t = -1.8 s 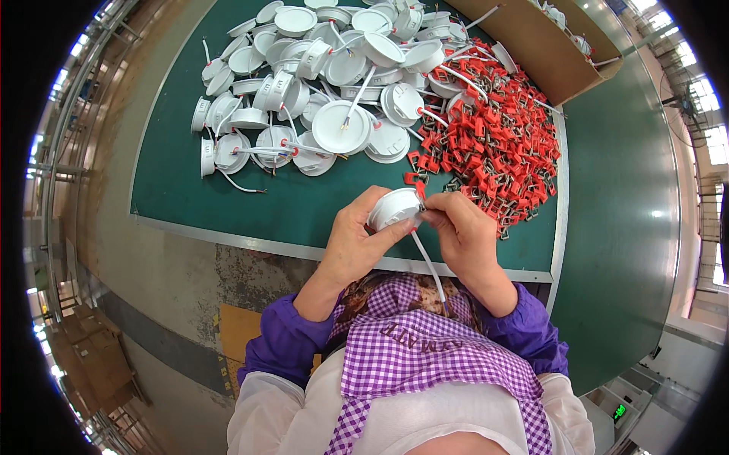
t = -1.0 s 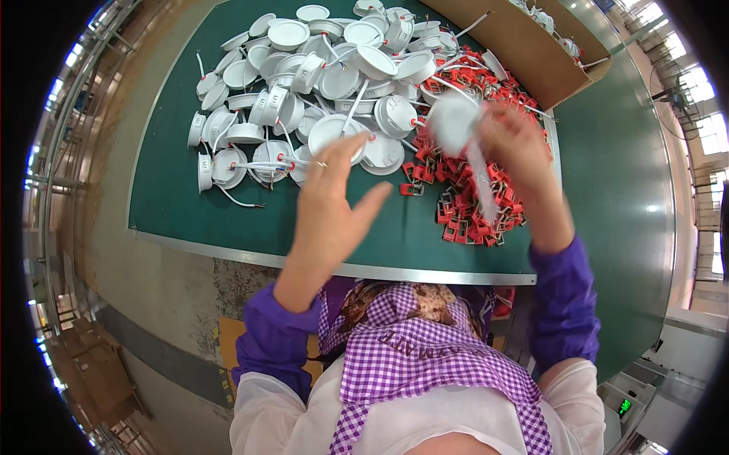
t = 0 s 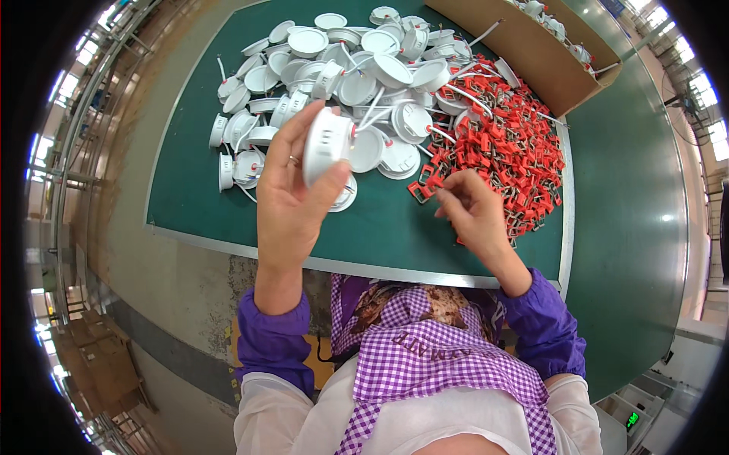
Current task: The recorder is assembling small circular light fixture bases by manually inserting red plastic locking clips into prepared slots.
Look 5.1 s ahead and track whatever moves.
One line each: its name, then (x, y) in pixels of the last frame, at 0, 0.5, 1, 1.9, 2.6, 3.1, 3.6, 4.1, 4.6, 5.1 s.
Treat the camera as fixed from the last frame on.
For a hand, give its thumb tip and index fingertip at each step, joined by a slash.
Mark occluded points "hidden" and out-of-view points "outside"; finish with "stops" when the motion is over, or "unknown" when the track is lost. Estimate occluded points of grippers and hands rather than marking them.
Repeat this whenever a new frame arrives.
white round light fixture with cable: (328, 147) (405, 197) (416, 197) (420, 203) (426, 238) (377, 192) (412, 224) (408, 215) stops
red spring clip: (441, 193) (454, 159) (439, 182) (443, 188) (448, 215) hidden hidden hidden hidden (389, 237)
red spring clip: hidden hidden hidden hidden (416, 191) (416, 191) (416, 191) (437, 207) (437, 197) (436, 198)
left hand: (350, 164)/(319, 103) (410, 211)/(403, 185) (426, 210)/(418, 188) (422, 218)/(419, 194) (434, 254)/(432, 229) (386, 220)/(371, 187) (392, 237)/(391, 208) (390, 215)/(394, 200) (412, 223)/(398, 205) (416, 222)/(403, 205)
right hand: (439, 192)/(445, 189) (457, 164)/(460, 161) (445, 209)/(447, 194) (452, 214)/(449, 197) (453, 236)/(449, 202) (426, 207)/(424, 199) (439, 195)/(437, 183) (440, 205)/(429, 197) (449, 206)/(445, 199) (448, 221)/(444, 206)

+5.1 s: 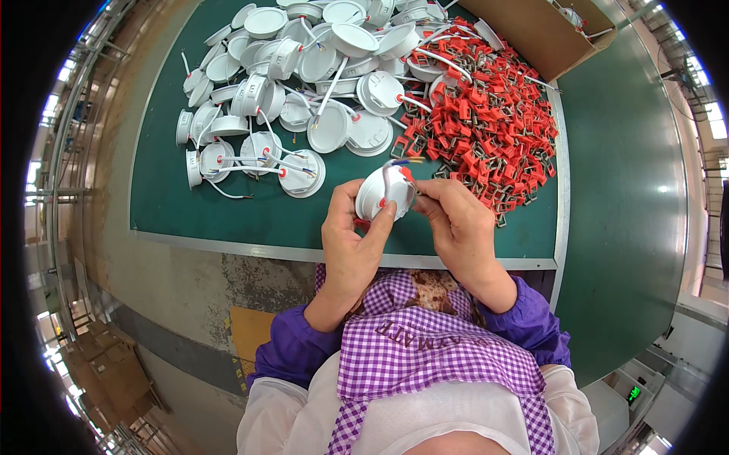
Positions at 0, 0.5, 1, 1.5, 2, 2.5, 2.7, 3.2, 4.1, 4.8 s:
white round light fixture with cable: (385, 195) (387, 196) (402, 219) (405, 223) hidden hidden hidden hidden hidden hidden
white round light fixture with cable: (329, 126) (329, 126) (329, 126) (329, 126) (329, 126) (320, 121) (287, 156) (300, 183) (380, 189) (389, 190)
red spring clip: (361, 223) (363, 219) (376, 238) hidden hidden hidden hidden hidden hidden hidden
red spring clip: (409, 177) (411, 177) (427, 199) (425, 199) hidden hidden hidden hidden hidden hidden
red spring clip: hidden (388, 174) (388, 174) (388, 174) (388, 174) (398, 175) (402, 167) (371, 176) (402, 167) (410, 172)
left hand: (391, 204)/(375, 186) (397, 210)/(381, 181) (409, 235)/(398, 205) (410, 241)/(404, 210) (347, 154)/(348, 117) (324, 139)/(326, 109) (283, 157)/(269, 112) (261, 190)/(278, 167) (389, 201)/(375, 177) (400, 205)/(387, 177)
right hand: (426, 201)/(420, 185) (425, 206)/(422, 190) (432, 226)/(433, 181) (434, 218)/(429, 179) (542, 33)/(538, 16) (411, 197)/(412, 192) (415, 185)/(421, 179) (389, 179)/(388, 175) (419, 192)/(416, 175) (432, 198)/(429, 179)

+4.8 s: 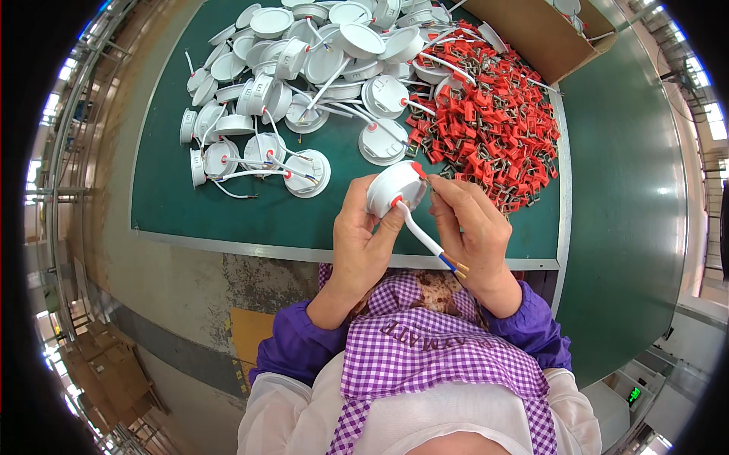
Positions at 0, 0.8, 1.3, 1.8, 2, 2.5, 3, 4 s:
white round light fixture with cable: (396, 190) (399, 225) (383, 233) (323, 219) (332, 217) (347, 216) (376, 202) (392, 209)
red spring clip: (419, 172) (427, 205) (414, 214) (372, 238) (356, 247) hidden hidden hidden
red spring clip: hidden hidden hidden (403, 180) (396, 186) (400, 188) (400, 182) (421, 189)
left hand: (407, 205)/(394, 177) (408, 239)/(401, 212) (398, 250)/(390, 221) (317, 219)/(319, 197) (315, 212)/(327, 188) (366, 224)/(356, 199) (397, 210)/(383, 189) (407, 223)/(402, 199)
right hand: (438, 198)/(436, 179) (432, 227)/(437, 187) (418, 234)/(412, 202) (421, 202)/(414, 191) (422, 203)/(421, 185) (407, 198)/(417, 187) (424, 209)/(416, 192) (427, 212)/(432, 182)

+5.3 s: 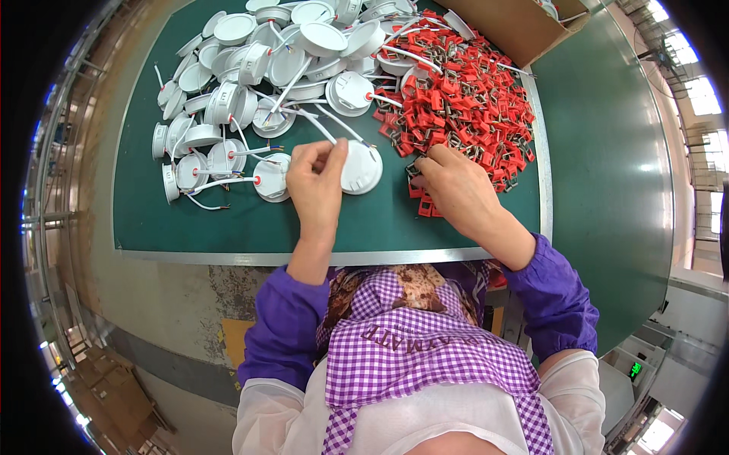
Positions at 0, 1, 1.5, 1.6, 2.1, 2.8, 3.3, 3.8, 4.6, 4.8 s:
white round light fixture with cable: (358, 167) (335, 206) (345, 206) (347, 205) (357, 212) (349, 202) (353, 203) (368, 251) (327, 229) (338, 228)
red spring clip: hidden hidden (382, 177) (384, 183) (409, 205) (371, 179) (378, 177) (395, 234) hidden hidden
left hand: (341, 145)/(338, 151) (323, 208)/(317, 187) (324, 208)/(326, 183) (326, 204)/(331, 182) (340, 206)/(342, 189) (361, 206)/(340, 185) (367, 219)/(346, 190) (378, 264)/(373, 237) (321, 237)/(317, 210) (321, 229)/(327, 201)
right hand: (431, 181)/(427, 175) (390, 183)/(393, 180) (387, 180)/(382, 178) (389, 186)/(381, 183) (392, 190)/(384, 195) (386, 201)/(384, 186) (389, 200)/(389, 182) (392, 260)/(393, 213) (406, 199)/(407, 186) (406, 189)/(405, 176)

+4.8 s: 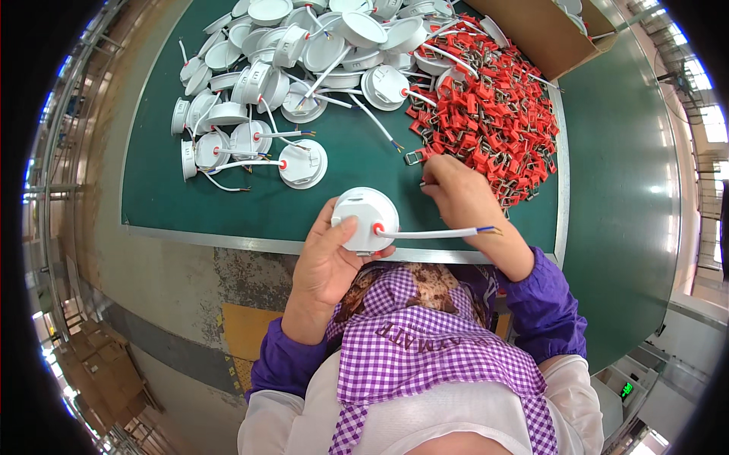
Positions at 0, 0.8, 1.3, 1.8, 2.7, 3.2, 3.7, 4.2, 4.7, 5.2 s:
white round light fixture with cable: (364, 220) (392, 202) (397, 201) (400, 211) (419, 216) hidden hidden hidden hidden hidden
white round light fixture with cable: (303, 163) (303, 163) (303, 163) (303, 163) (303, 163) (303, 163) (316, 182) (374, 206) (407, 187) (404, 185)
red spring clip: hidden (414, 180) (421, 180) (427, 189) (442, 193) hidden hidden hidden hidden hidden
red spring clip: hidden hidden hidden hidden hidden hidden hidden hidden (435, 148) (424, 166)
left hand: (346, 219)/(353, 191) (404, 214)/(391, 188) (408, 213)/(398, 184) (412, 225)/(407, 198) (433, 236)/(427, 204) (287, 182)/(270, 177) (293, 164)/(292, 182) (357, 200)/(350, 177) (408, 189)/(392, 169) (412, 194)/(395, 173)
right hand: (431, 188)/(432, 174) (433, 196)/(429, 184) (431, 205)/(430, 193) (432, 212)/(434, 203) (447, 213)/(438, 179) (540, 52)/(535, 39) (420, 169)/(418, 163) (419, 155)/(417, 142) (447, 156)/(450, 147) (437, 190)/(436, 176)

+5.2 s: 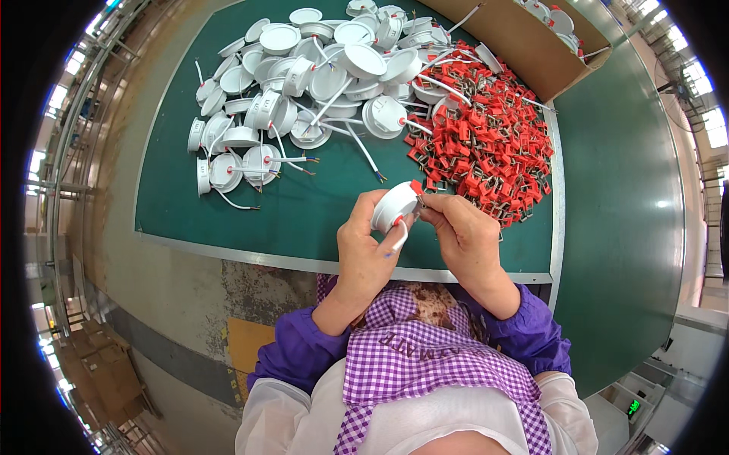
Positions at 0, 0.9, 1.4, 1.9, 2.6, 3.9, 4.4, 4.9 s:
white round light fixture with cable: (396, 207) (412, 242) (403, 225) (359, 220) (392, 229) (403, 221) (406, 223) (418, 238)
red spring clip: (417, 190) (434, 222) (434, 216) (370, 252) hidden hidden hidden hidden
red spring clip: hidden hidden hidden hidden (440, 187) (424, 206) (429, 204) (445, 221)
left hand: (407, 216)/(392, 196) (417, 257)/(414, 230) (407, 242)/(397, 214) (345, 222)/(348, 200) (403, 237)/(398, 217) (414, 232)/(404, 212) (413, 234)/(406, 213) (426, 256)/(424, 221)
right hand: (430, 212)/(428, 199) (437, 246)/(437, 208) (438, 237)/(434, 213) (431, 204)/(437, 196) (445, 198)/(448, 185) (435, 229)/(432, 217) (436, 227)/(436, 211) (444, 243)/(444, 201)

